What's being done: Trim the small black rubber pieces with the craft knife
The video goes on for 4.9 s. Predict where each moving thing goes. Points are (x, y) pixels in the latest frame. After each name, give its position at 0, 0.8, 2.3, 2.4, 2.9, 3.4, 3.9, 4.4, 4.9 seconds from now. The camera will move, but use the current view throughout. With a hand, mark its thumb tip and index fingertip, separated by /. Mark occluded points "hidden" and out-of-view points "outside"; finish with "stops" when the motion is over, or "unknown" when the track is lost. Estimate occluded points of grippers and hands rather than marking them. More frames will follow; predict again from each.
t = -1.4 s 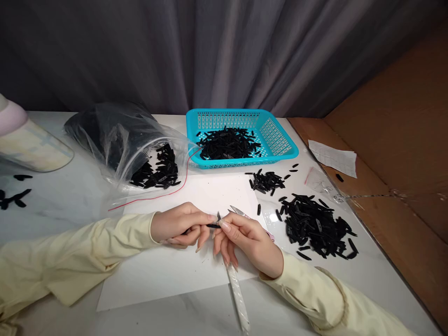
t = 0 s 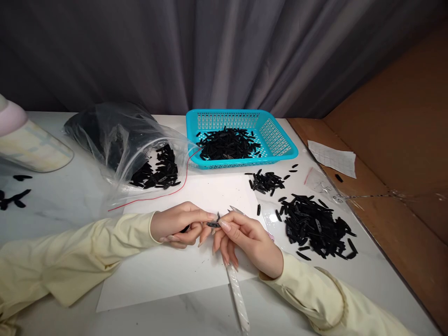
small black rubber piece: hidden hidden hidden hidden hidden (191, 216) (221, 225) stops
handful of black rubber pieces: (185, 229) (184, 227) (181, 227) (180, 225) (182, 215) (181, 214) (175, 235) hidden hidden
left hand: (216, 214)/(197, 243) (215, 209)/(204, 238) (209, 217)/(205, 238) (207, 212)/(205, 232) (200, 181)/(219, 203) (198, 176)/(204, 201) (216, 216)/(209, 244) (223, 225)/(216, 229) (219, 216)/(216, 230)
right hand: (222, 222)/(220, 234) (223, 224)/(224, 231) (222, 226)/(221, 227) (226, 222)/(226, 223) (220, 160)/(208, 156) (191, 220)/(189, 220) (227, 222)/(226, 221) (225, 227)/(225, 222) (225, 226)/(227, 214)

